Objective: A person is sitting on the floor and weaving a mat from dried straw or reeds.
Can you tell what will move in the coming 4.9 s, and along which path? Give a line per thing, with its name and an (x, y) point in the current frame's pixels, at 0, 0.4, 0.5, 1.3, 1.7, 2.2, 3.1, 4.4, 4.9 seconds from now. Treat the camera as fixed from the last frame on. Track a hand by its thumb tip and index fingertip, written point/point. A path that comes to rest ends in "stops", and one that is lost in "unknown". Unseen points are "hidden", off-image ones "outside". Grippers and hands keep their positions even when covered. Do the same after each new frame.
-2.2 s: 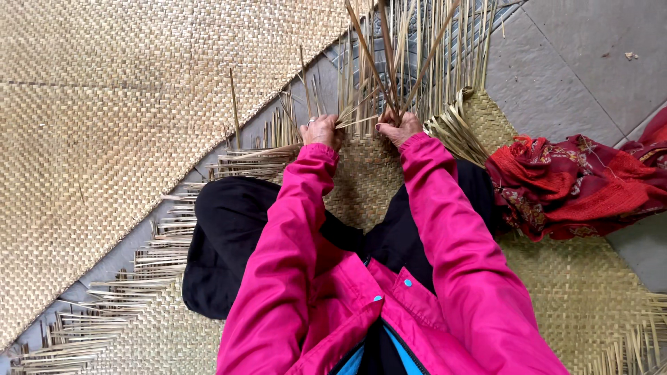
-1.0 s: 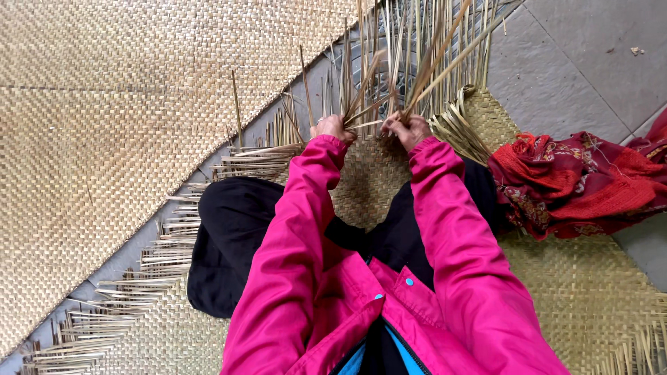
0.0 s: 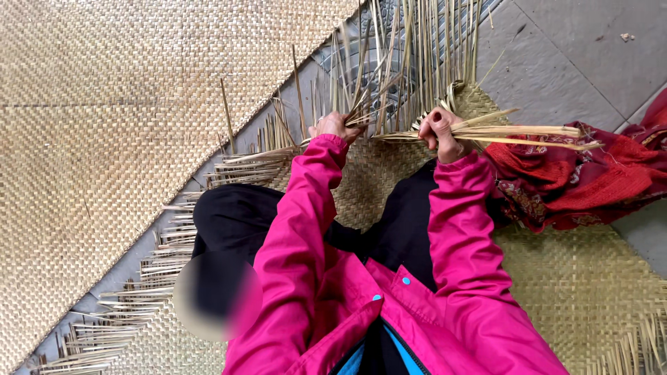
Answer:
partly woven straw mat with loose strands: (365, 185) (353, 189) (350, 191) (340, 186) (340, 185) (340, 182) (337, 181) (328, 170) (328, 170)
left hand: (356, 132)/(354, 127) (325, 114)/(327, 114) (325, 125)/(331, 124) (275, 130)/(278, 121) (277, 141)/(275, 131) (278, 145)/(276, 134) (279, 152)/(277, 141) (396, 187)/(383, 158) (395, 184)/(381, 154)
right hand: (432, 111)/(420, 134) (432, 106)/(419, 127) (427, 106)/(414, 126) (504, 77)/(528, 53) (369, 174)/(375, 139) (364, 186)/(377, 145) (363, 180)/(377, 144) (408, 161)/(396, 157) (409, 161)/(401, 158)

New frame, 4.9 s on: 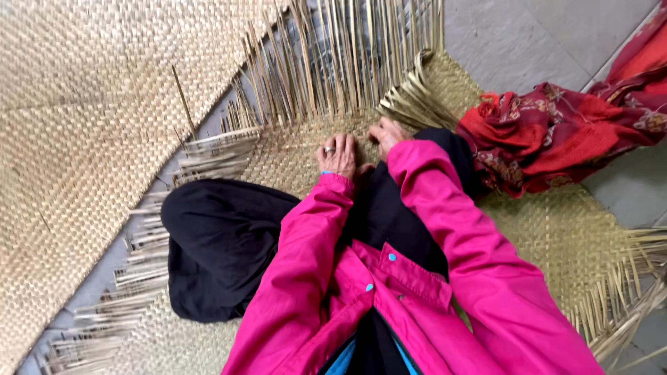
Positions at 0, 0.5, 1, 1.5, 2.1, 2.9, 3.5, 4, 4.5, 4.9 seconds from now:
left hand: (368, 169)/(351, 138) (368, 166)/(354, 133) (352, 148)/(356, 140) (365, 165)/(351, 130) (370, 156)/(358, 129) (370, 156)/(360, 127) (367, 158)/(354, 117) (358, 142)/(356, 118) (364, 147)/(356, 114) (371, 141)/(355, 112)
right hand: (381, 143)/(373, 140) (378, 140)/(365, 133) (373, 136)/(365, 132) (369, 174)/(362, 140) (379, 138)/(371, 130) (384, 126)/(373, 119) (379, 133)/(369, 116) (376, 130)/(364, 115) (372, 125)/(365, 112) (372, 92)/(371, 83)

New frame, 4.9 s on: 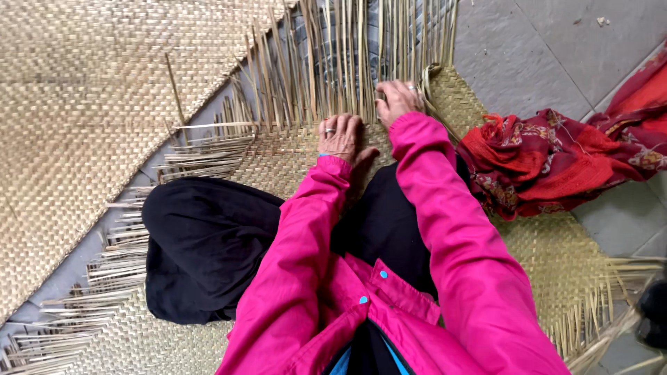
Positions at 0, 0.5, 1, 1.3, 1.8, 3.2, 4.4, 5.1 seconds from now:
left hand: (373, 150)/(359, 119) (372, 131)/(357, 124) (358, 186)/(354, 153) (346, 222)/(344, 183) (297, 179)/(288, 147) (293, 155)/(283, 143) (302, 159)/(285, 139) (303, 152)/(288, 140)
right hand: (378, 99)/(378, 90) (400, 93)/(398, 81) (409, 131)/(402, 125) (350, 191)/(350, 161) (320, 179)/(318, 154) (315, 154)/(308, 138) (318, 148)/(310, 133) (319, 171)/(313, 141)

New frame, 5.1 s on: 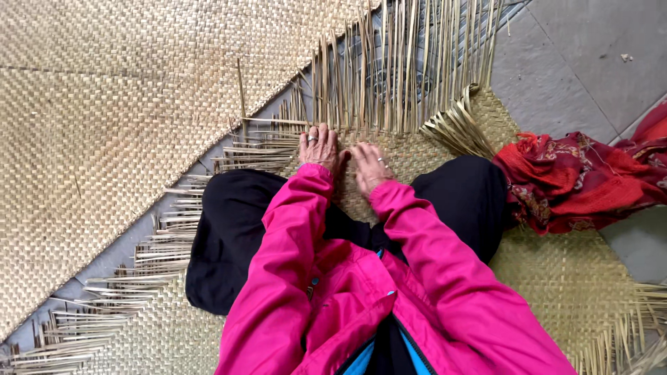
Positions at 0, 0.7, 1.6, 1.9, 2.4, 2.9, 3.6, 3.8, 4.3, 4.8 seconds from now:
left hand: (346, 153)/(333, 140) (347, 153)/(333, 135) (349, 152)/(335, 131) (350, 151)/(334, 125) (323, 107)/(319, 84) (290, 116)/(298, 111) (365, 148)/(357, 126) (362, 146)/(353, 128) (361, 165)/(357, 142) (380, 166)/(383, 131)
right hand: (357, 173)/(355, 143) (364, 146)/(364, 140) (360, 153)/(356, 130) (365, 138)/(367, 125) (363, 135)/(367, 126) (364, 136)/(368, 127) (368, 141)/(366, 127) (368, 142)/(367, 131) (364, 188)/(363, 160) (401, 142)/(398, 133)

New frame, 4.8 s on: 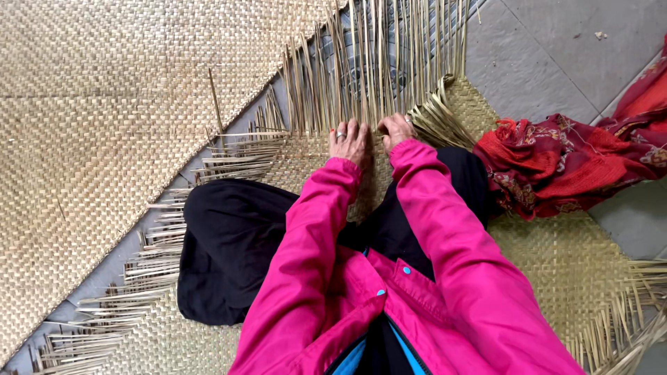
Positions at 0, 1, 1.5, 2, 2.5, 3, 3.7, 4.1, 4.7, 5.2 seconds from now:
left hand: (364, 164)/(363, 129) (368, 159)/(373, 135) (388, 177)/(379, 145) (383, 167)/(378, 141) (383, 176)/(378, 145) (321, 207)/(306, 183) (286, 167)/(281, 154) (288, 171)/(275, 143) (290, 156)/(282, 144) (289, 152)/(278, 120)
right hand: (384, 138)/(380, 129) (384, 135)/(383, 126) (399, 133)/(382, 119) (393, 137)/(377, 125) (373, 153)/(370, 131) (317, 186)/(310, 161) (298, 164)/(296, 152) (293, 157)/(293, 143) (293, 153)/(294, 137) (297, 149)/(299, 129)

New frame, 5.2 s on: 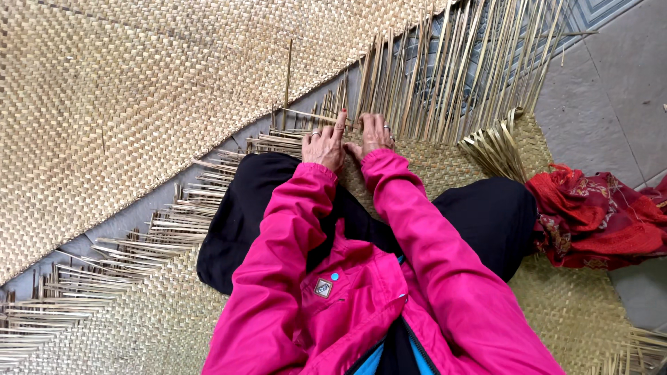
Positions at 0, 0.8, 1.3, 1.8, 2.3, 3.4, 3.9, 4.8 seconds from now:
partly woven straw mat with loose strands: (427, 173) (427, 173) (429, 162) (410, 178) (410, 178) (408, 176) (392, 181) (390, 179)
left hand: (342, 146)/(343, 112) (346, 122)/(338, 124) (344, 121)/(342, 120) (320, 122)/(318, 128) (332, 138)/(337, 132) (325, 122)/(321, 106) (349, 128)/(350, 128) (365, 152)/(358, 171)
right hand: (349, 144)/(358, 125) (351, 140)/(360, 130) (350, 143)/(357, 131) (344, 168)/(350, 142) (338, 179)/(348, 148) (359, 190)/(359, 166) (397, 181)/(395, 172) (395, 179)/(396, 170)

